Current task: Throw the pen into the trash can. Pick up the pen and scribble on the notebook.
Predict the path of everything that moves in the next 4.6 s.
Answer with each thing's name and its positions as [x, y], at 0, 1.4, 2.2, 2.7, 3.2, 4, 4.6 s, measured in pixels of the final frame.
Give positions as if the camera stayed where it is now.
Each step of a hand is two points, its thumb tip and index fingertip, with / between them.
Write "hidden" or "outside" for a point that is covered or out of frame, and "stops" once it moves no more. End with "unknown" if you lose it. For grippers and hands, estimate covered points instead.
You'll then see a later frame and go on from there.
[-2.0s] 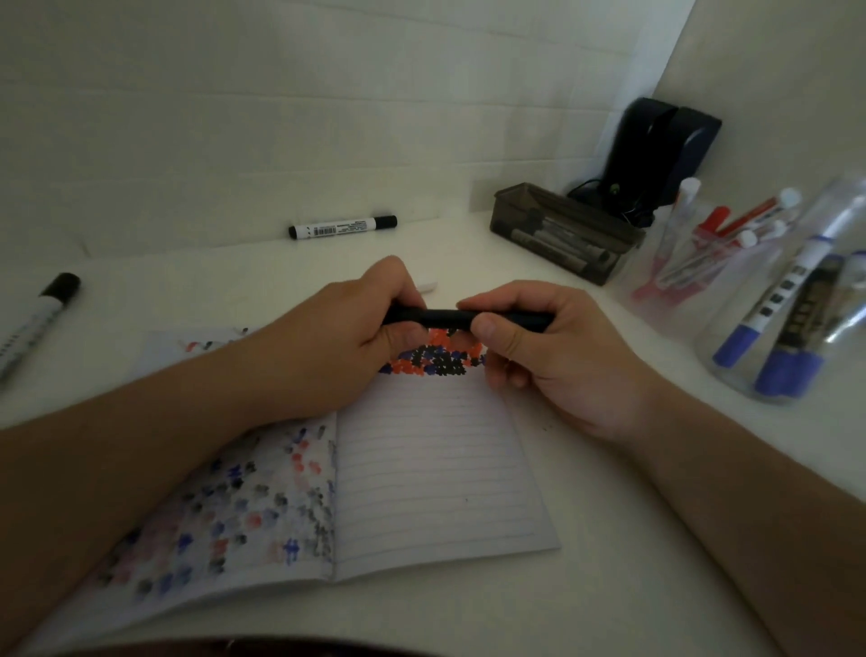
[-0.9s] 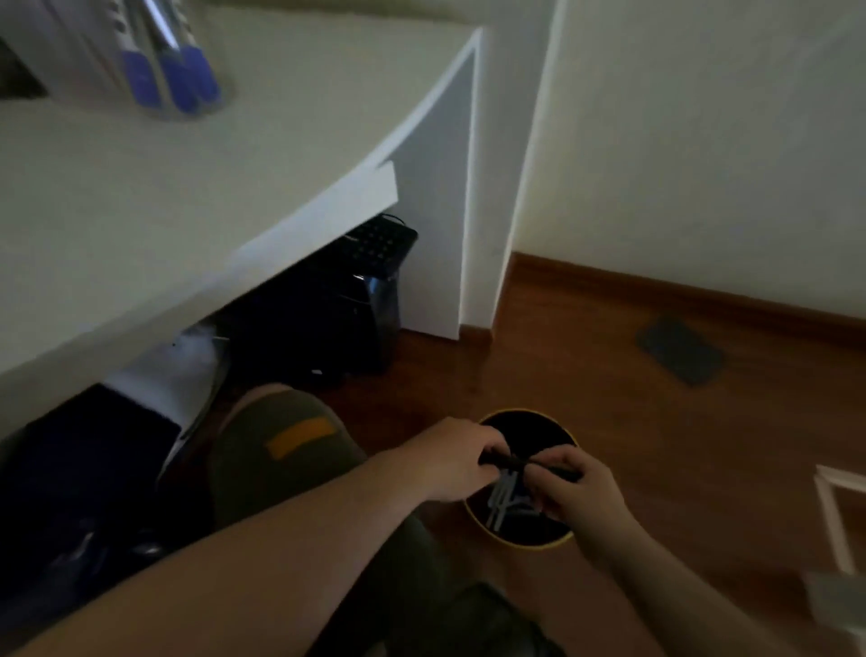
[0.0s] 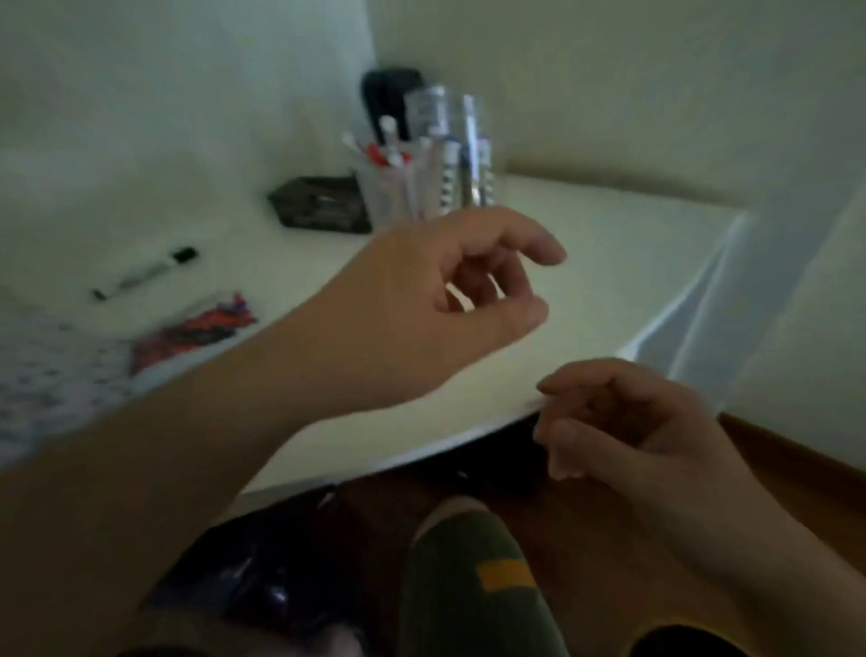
all-white marker: hidden [214, 284] [156, 255] [218, 274] [217, 281] [198, 282] [274, 240]
left hand: [540, 306]/[559, 259] [177, 298]/[207, 282] [109, 268]/[117, 259] [167, 304]/[184, 283] [187, 306]/[197, 302] [169, 294]/[182, 295] [202, 367]/[216, 322]
right hand: [555, 437]/[541, 397] [190, 276]/[154, 277] [157, 285]/[163, 272] [163, 293]/[172, 283] [188, 273]/[184, 269] [171, 285]/[159, 280] [230, 298]/[252, 286]

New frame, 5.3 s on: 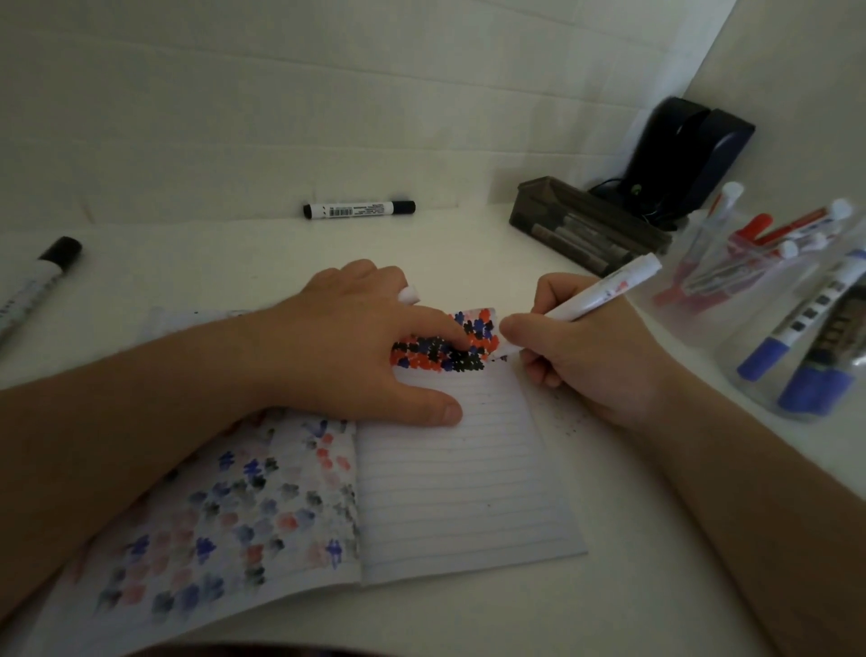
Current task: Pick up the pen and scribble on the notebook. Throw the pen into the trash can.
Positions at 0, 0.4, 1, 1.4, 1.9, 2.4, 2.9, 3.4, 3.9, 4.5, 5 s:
all-white marker: [578, 306] [580, 303] [576, 305] [577, 302] [584, 282] [503, 299] [483, 293] [481, 315] [485, 318] outside outside
left hand: [468, 407]/[487, 330] [469, 408]/[486, 330] [470, 404]/[487, 328] [468, 407]/[484, 331] [432, 304]/[431, 282] [435, 318]/[435, 300] [434, 277]/[432, 276] [456, 334]/[439, 320] [482, 407]/[470, 334] outside outside
right hand: [505, 325]/[538, 335] [506, 328]/[543, 334] [502, 329]/[538, 336] [501, 328]/[536, 333] [521, 279]/[528, 283] [545, 275]/[471, 293] [498, 308]/[505, 295] [471, 323]/[485, 313] [464, 333]/[488, 327] outside outside

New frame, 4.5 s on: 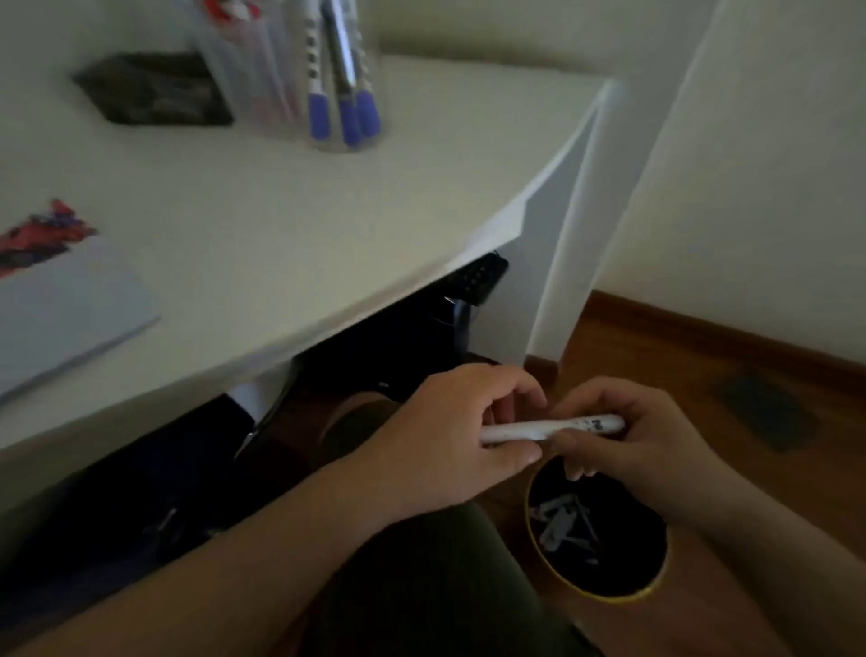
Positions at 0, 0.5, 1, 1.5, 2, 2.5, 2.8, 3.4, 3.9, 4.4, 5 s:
all-white marker: [551, 429] [605, 528] [575, 567] hidden hidden hidden hidden hidden hidden hidden hidden
white marker with black cap: outside outside outside outside outside outside outside outside outside outside [70, 146]
left hand: [545, 452]/[549, 409] [581, 541]/[589, 507] [577, 523]/[583, 494] [560, 355]/[584, 323] outside outside outside outside outside [24, 248]/outside [27, 259]/[34, 211]
right hand: [558, 438]/[554, 425] [611, 546]/[614, 537] [569, 574]/[571, 564] [525, 400]/[520, 383] outside outside outside outside outside outside [59, 200]/[74, 192]

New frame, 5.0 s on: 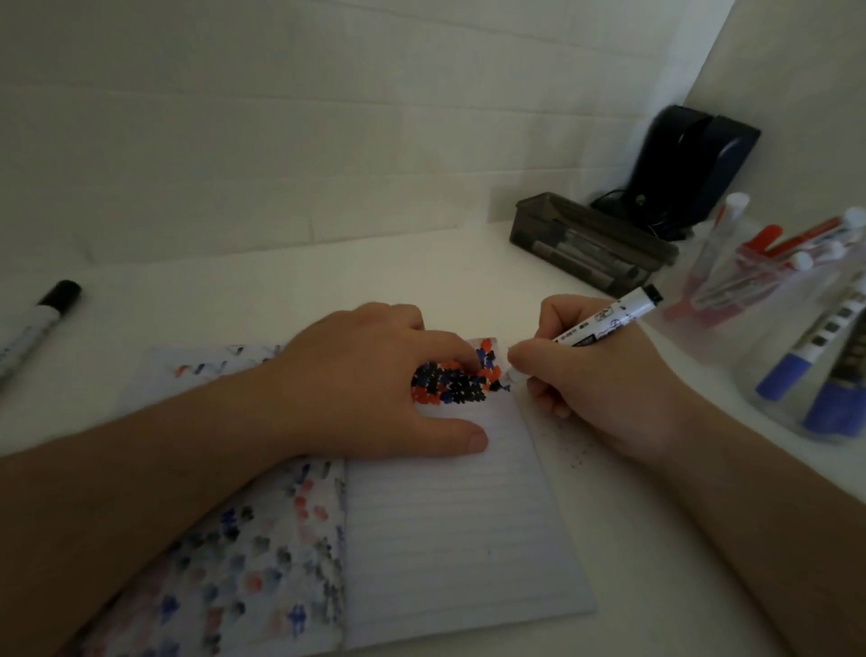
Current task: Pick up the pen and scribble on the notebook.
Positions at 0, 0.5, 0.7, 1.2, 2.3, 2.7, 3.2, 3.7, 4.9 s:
white marker with black cap: [585, 332] [580, 335] [580, 336] [579, 337] [583, 314] [538, 322] [498, 320] [486, 325] [621, 193]
left hand: [498, 435]/[489, 350] [496, 433]/[490, 351] [496, 434]/[490, 351] [497, 433]/[491, 351] [433, 349]/[444, 287] [435, 354]/[451, 286] [458, 322]/[457, 324] [452, 333]/[444, 316] [449, 330]/[448, 260]
right hand: [515, 351]/[545, 364] [517, 359]/[550, 367] [513, 360]/[555, 368] [511, 358]/[544, 365] [551, 291]/[540, 308] [561, 309]/[496, 319] [527, 309]/[533, 317] [496, 333]/[496, 315] [632, 201]/[611, 205]

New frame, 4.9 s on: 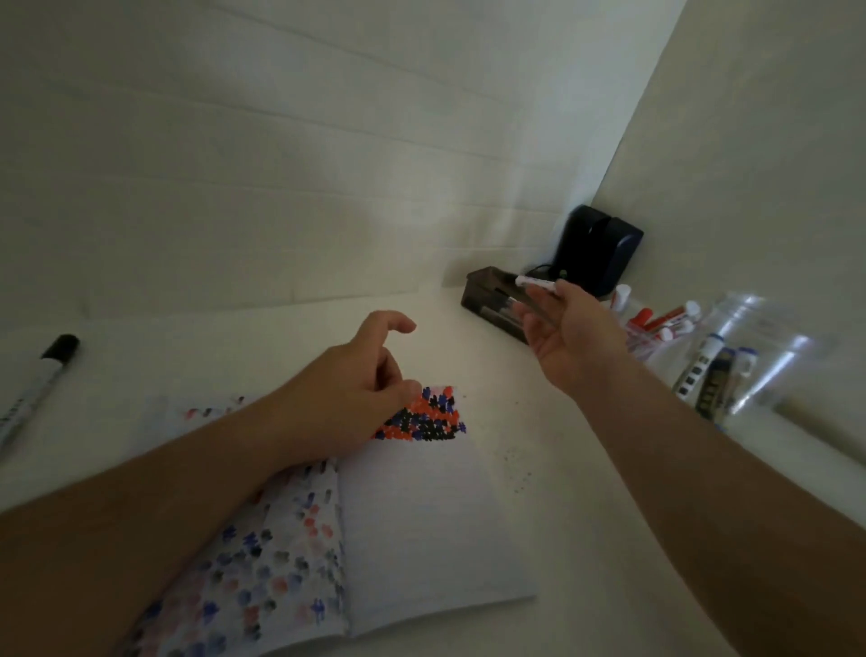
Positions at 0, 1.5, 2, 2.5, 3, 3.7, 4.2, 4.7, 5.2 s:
white marker with black cap: [28, 396] [28, 396] [28, 396] [71, 389] [453, 363] [508, 356] [531, 391] [521, 393] [522, 393]
left hand: [421, 382]/[420, 328] [422, 392]/[428, 346] [319, 371]/[358, 338] [102, 355]/[150, 307] [426, 360]/[417, 367] [439, 462]/[424, 379] [451, 468]/[459, 401] stops
right hand: [553, 286]/[539, 287] [482, 327]/[513, 271] [326, 424]/[358, 323] [315, 465]/[349, 340] [483, 313]/[446, 341] [483, 362]/[481, 350] [483, 403]/[504, 408] [473, 407]/[499, 416] [476, 410]/[504, 417]

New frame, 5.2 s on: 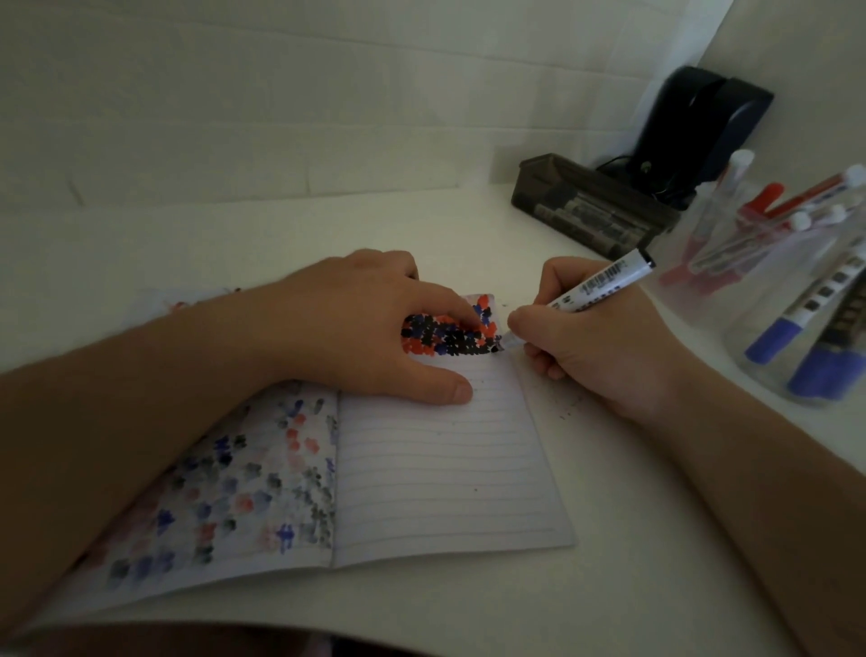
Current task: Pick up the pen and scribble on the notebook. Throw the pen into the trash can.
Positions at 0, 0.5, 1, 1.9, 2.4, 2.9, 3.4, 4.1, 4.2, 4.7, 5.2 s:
white marker with black cap: [579, 295] [581, 295] [583, 293] [522, 272] [508, 290] [507, 283] [506, 292] outside outside outside hidden
left hand: [479, 387]/[494, 305] [482, 386]/[493, 305] [483, 380]/[490, 303] [447, 282]/[464, 256] [486, 315]/[477, 284] [490, 293]/[463, 277] [476, 297]/[461, 292] outside outside outside outside
right hand: [517, 319]/[552, 327] [518, 318]/[551, 328] [520, 317]/[553, 327] [558, 263]/[535, 270] [500, 309]/[506, 292] [494, 297]/[503, 283] [481, 294]/[503, 306] outside outside outside outside

